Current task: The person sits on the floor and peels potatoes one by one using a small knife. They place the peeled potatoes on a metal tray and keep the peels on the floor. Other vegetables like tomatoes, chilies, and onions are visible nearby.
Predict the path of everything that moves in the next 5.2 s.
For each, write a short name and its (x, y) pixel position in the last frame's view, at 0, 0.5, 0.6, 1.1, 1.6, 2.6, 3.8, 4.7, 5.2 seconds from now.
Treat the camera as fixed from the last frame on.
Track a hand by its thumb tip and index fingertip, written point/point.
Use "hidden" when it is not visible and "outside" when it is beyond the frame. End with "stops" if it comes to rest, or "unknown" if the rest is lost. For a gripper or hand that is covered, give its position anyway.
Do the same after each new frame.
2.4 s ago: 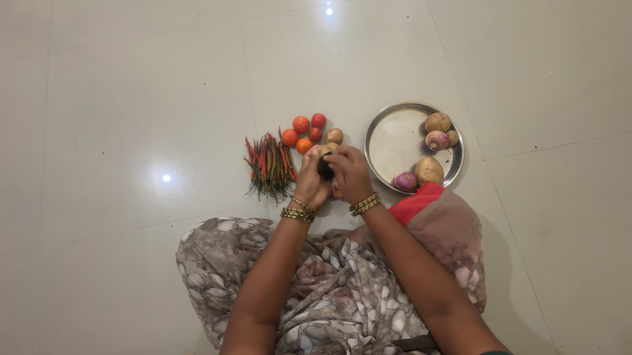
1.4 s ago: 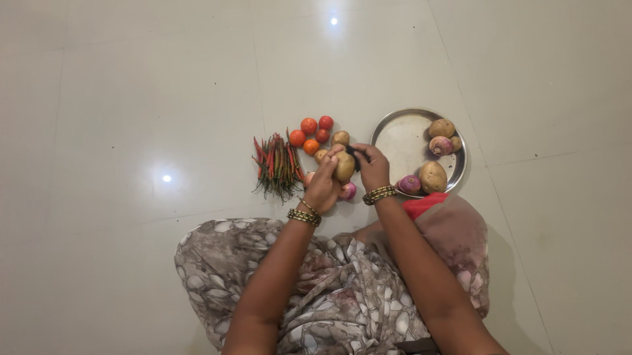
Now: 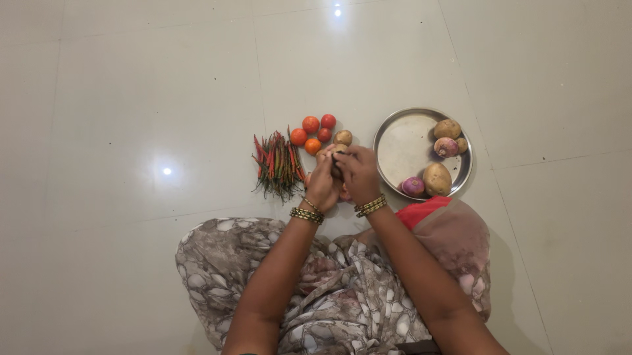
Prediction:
large tan potato: (336, 161) (334, 158) (337, 163) (335, 158) (337, 162) (329, 155) (329, 159) (323, 160) (335, 166)
small black scrub pad: (337, 166) (341, 166) (346, 161) (335, 169) (339, 165) (328, 170) (335, 168) (328, 174) (349, 160)
left hand: (327, 152)/(335, 143) (318, 150)/(334, 141) (327, 152)/(338, 144) (320, 150)/(333, 141) (323, 151)/(341, 145) (316, 148)/(323, 140) (322, 153)/(326, 146) (311, 149)/(319, 148) (334, 159)/(333, 155)
right hand: (339, 163)/(337, 155) (347, 164)/(341, 159) (354, 159)/(346, 152) (339, 166)/(335, 160) (342, 164)/(340, 155) (332, 174)/(328, 169) (342, 164)/(340, 156) (337, 170)/(336, 162) (353, 159)/(350, 152)

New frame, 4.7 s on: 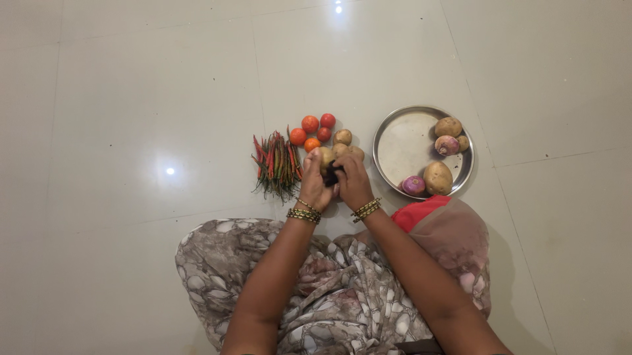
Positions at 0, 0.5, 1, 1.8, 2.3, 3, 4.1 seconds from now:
large tan potato: (325, 160) (338, 166) (337, 176) (329, 172) (332, 169) (363, 160) (338, 154)
small black scrub pad: (331, 175) (352, 160) (396, 147) hidden hidden hidden (354, 151)
left hand: (314, 150)/(321, 148) (337, 159)/(335, 156) (339, 169)/(337, 163) (326, 161)/(325, 163) (330, 159)/(329, 158) (364, 150)/(363, 148) (328, 145)/(336, 142)
right hand: (339, 170)/(338, 163) (355, 159)/(352, 152) (400, 144)/(404, 134) (461, 223)/(464, 216) (440, 158)/(440, 159) (449, 218)/(445, 223) (354, 138)/(351, 133)

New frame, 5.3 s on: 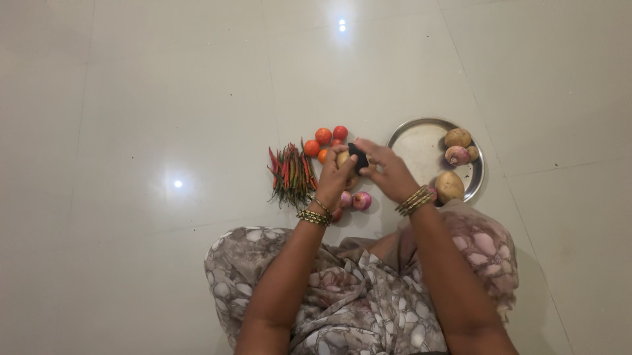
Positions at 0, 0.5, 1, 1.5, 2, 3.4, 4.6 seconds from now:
large tan potato: (347, 165) (352, 168) (346, 168) (353, 173) (337, 167) (357, 176) (361, 175)
small black scrub pad: (357, 158) (379, 155) (349, 161) (361, 158) (340, 169) (363, 162) (366, 158)
left hand: (354, 158)/(348, 150) (349, 163)/(352, 155) (332, 157)/(348, 156) (353, 167)/(351, 159) (325, 158)/(338, 157) (354, 167)/(356, 158) (359, 169)/(357, 158)
right hand: (365, 171)/(362, 142) (381, 156)/(379, 147) (350, 172)/(347, 164) (364, 157)/(360, 152) (340, 181)/(336, 173) (368, 162)/(365, 155) (372, 157)/(366, 154)

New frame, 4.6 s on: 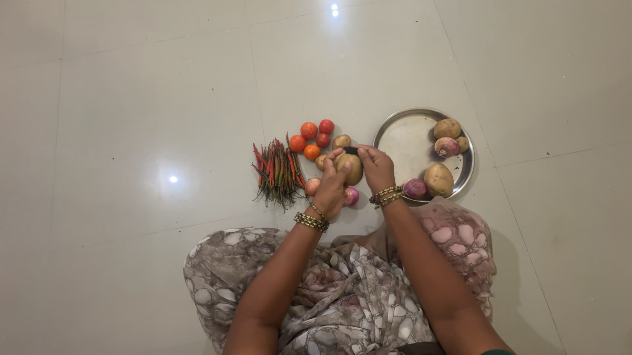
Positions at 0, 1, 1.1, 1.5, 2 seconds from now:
left hand: (346, 163)/(344, 152) (345, 160)/(344, 150) (348, 162)/(345, 150) (324, 151)/(335, 142) (329, 153)/(338, 144)
right hand: (359, 150)/(353, 147) (357, 154)/(354, 148) (361, 150)/(356, 148) (345, 165)/(345, 157) (346, 164)/(344, 156)

